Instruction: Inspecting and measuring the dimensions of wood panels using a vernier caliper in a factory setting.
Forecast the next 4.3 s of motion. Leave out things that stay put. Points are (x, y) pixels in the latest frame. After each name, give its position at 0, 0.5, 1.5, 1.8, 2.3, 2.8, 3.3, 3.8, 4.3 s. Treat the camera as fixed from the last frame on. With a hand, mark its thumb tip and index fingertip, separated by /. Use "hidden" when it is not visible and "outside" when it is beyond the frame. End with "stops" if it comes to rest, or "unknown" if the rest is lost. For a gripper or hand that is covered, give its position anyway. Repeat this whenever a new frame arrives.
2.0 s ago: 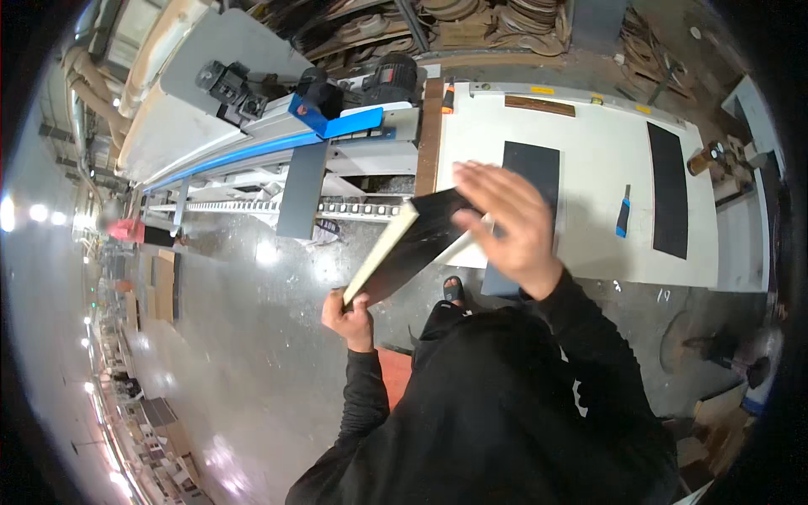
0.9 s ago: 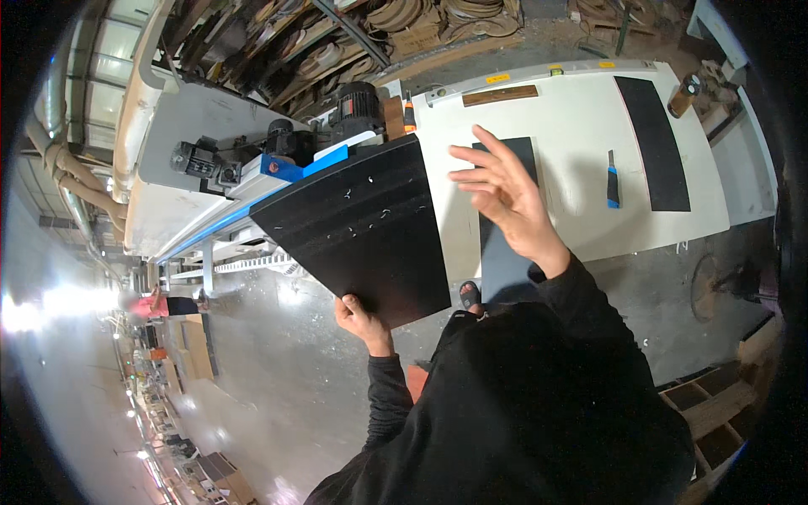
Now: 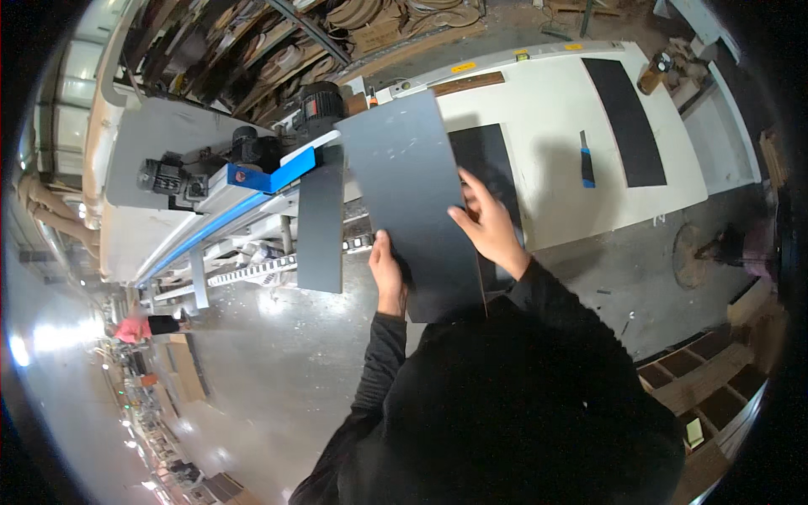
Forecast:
dark grey laminated panel: (417, 208) (483, 209) (510, 264) stops
dark grey laminated panel: (321, 225) (321, 225) (379, 215) (433, 215) (453, 226) (465, 253) (391, 225) (404, 236) (424, 222)
left hand: (379, 232)/(394, 233) (466, 211)/(460, 213) (349, 207)/(350, 218) (369, 216)/(372, 223) (377, 221)/(377, 235) (393, 237)/(385, 257) (337, 238)/(350, 247) (351, 232)/(358, 257) (384, 216)/(391, 235)
right hand: (452, 212)/(462, 172) (511, 213)/(526, 201) (399, 271)/(396, 237) (390, 268)/(370, 235) (598, 143)/(536, 115) (537, 148)/(473, 135) (520, 216)/(515, 175) (487, 189)/(493, 146) (490, 264)/(489, 236)

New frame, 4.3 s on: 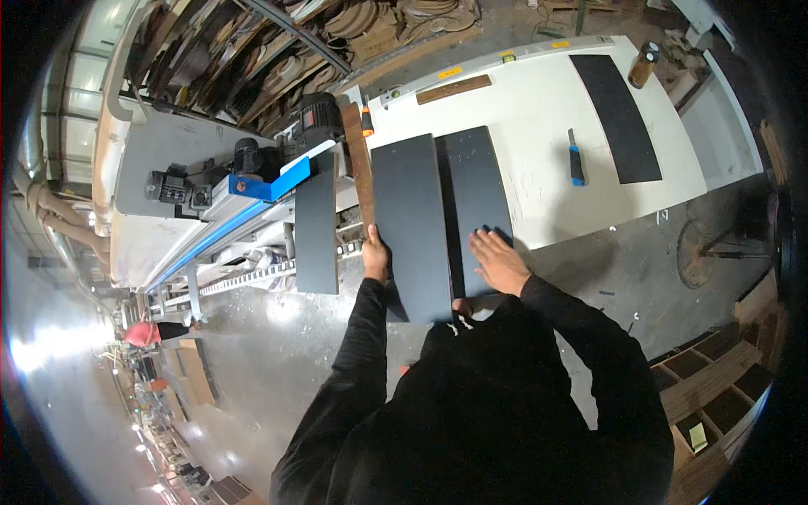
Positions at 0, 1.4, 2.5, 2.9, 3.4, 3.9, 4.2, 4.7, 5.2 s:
dark grey laminated panel: (412, 227) (483, 203) (472, 181) (472, 181) (472, 181) (472, 181) (472, 181) (472, 181) hidden
dark grey laminated panel: (316, 227) (316, 227) (316, 227) (316, 227) (332, 233) (356, 216) (324, 232) (396, 242) (478, 207)
left hand: (371, 223)/(382, 242) (447, 205)/(442, 213) (186, 339)/(183, 370) (182, 336)/(162, 350) (207, 332)/(209, 345) (320, 265)/(312, 256) (293, 201)/(272, 187) (328, 215)/(341, 214) (378, 272)/(378, 277)
right hand: (476, 264)/(474, 237) (504, 201)/(526, 191) (526, 216)/(531, 203) (432, 218)/(434, 202) (352, 211)/(368, 212) (397, 194)/(414, 200) (439, 222)/(458, 219) (496, 262)/(516, 256) (519, 220)/(522, 226)

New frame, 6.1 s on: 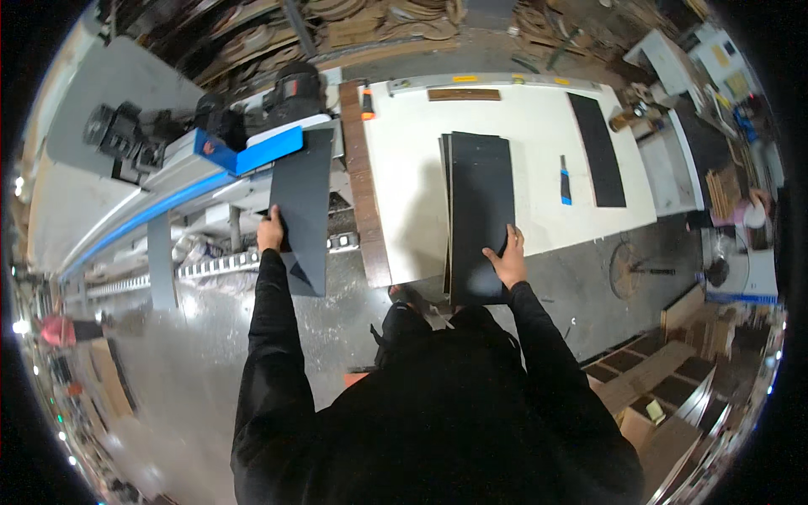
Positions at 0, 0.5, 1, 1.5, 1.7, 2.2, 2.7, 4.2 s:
dark grey laminated panel: (300, 212) (378, 219) (422, 239) (377, 212) (382, 211) (442, 210) (473, 217) (473, 217)
dark grey laminated panel: (162, 261) (162, 261) (162, 261) (162, 261) (162, 261) (162, 261) (162, 261) (485, 216)
left hand: (277, 206)/(269, 219) (335, 217)/(323, 225) (387, 251)/(358, 250) (354, 258)/(339, 271) (371, 258)/(352, 280) (431, 200)/(424, 215) (323, 205)/(304, 210) (361, 223)/(348, 240)
right hand: (486, 249)/(511, 224) (480, 215)/(505, 191) (522, 165)/(507, 146) (553, 202)/(545, 173) (543, 208)/(543, 171) (489, 234)/(490, 226) (497, 259)/(520, 236) (491, 164)/(511, 124)

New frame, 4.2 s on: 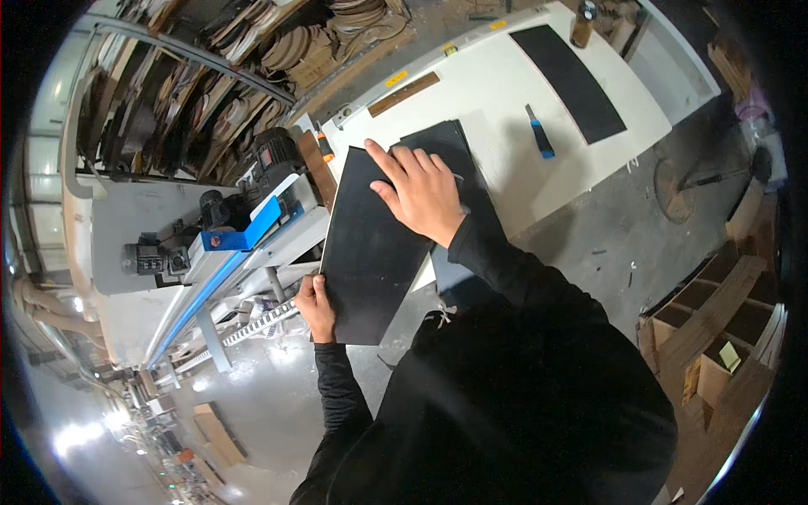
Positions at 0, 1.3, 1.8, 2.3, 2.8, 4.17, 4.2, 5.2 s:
dark grey laminated panel: (375, 246) (448, 198) (453, 208) (453, 208) (453, 208) hidden hidden hidden
dark grey laminated panel: (213, 341) (213, 341) (213, 341) (270, 293) (305, 283) (480, 195) (482, 193) (466, 205)
left hand: (317, 273)/(319, 287) (451, 262)/(428, 256) (305, 266)/(289, 269) (271, 275)/(278, 285) (312, 270)/(323, 281) (393, 226)/(385, 240) (400, 226)/(386, 240) (463, 263)/(455, 262)
right hand: (379, 187)/(373, 142) (461, 250)/(465, 217) (475, 240)/(475, 211) (472, 243)/(476, 216) (446, 230)/(457, 207) (460, 220)/(485, 199) (461, 224)/(488, 202) (499, 308)/(502, 299)

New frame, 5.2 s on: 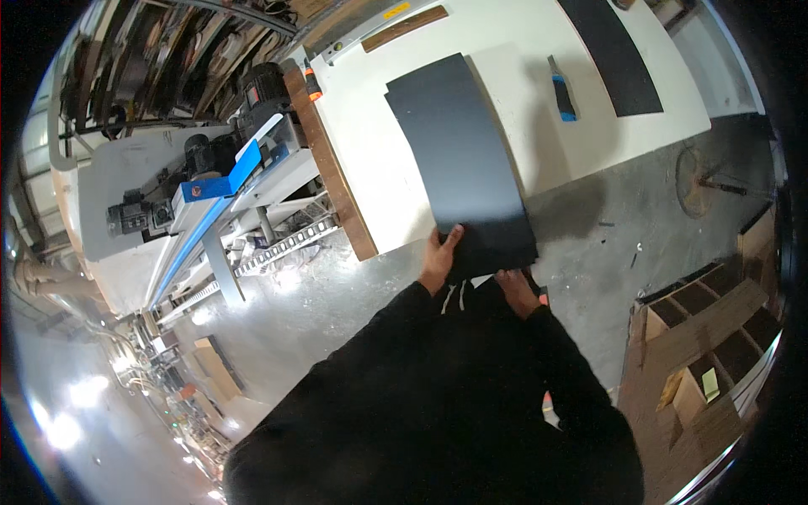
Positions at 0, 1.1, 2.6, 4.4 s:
dark grey laminated panel: (461, 170) (521, 209) hidden (447, 242)
stack of dark grey panels: (463, 174) (513, 210) (488, 153) (525, 191)
left hand: (456, 226)/(449, 221) (447, 151)/(445, 134) (340, 169)/(363, 145) (385, 244)/(398, 226)
right hand: (491, 278)/(495, 266) (581, 275)/(583, 261) (638, 154)/(620, 135) (627, 142)/(622, 123)

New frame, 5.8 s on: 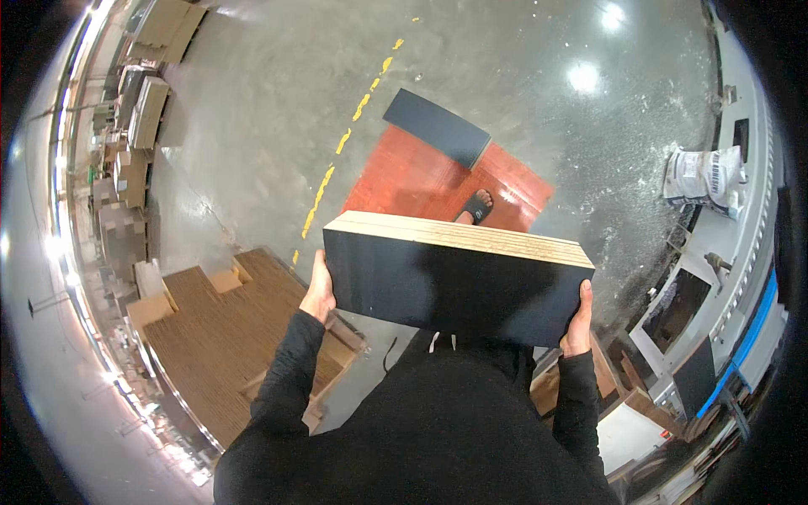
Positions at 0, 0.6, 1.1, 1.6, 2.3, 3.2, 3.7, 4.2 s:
dark grey laminated panel: (454, 288) (410, 207) (404, 182) (425, 136) (430, 136) (427, 135) (444, 141) (445, 144)
stack of dark grey panels: (457, 271) (414, 194) (408, 173) (426, 134) (433, 133) (432, 131) (449, 141) (450, 146)
left hand: (322, 248)/(349, 249) (295, 169)/(318, 174) (335, 134)/(349, 144) (375, 98)/(385, 110) (381, 90)/(388, 104) (377, 79)/(381, 92) (496, 123)/(489, 128) (501, 135)/(489, 142)
right hand: (588, 281)/(568, 273) (540, 203)/(521, 212) (497, 192)/(486, 195) (494, 150)/(487, 154) (487, 149)/(483, 157) (489, 155)/(483, 165) (483, 192)/(467, 170) (479, 189)/(469, 170)

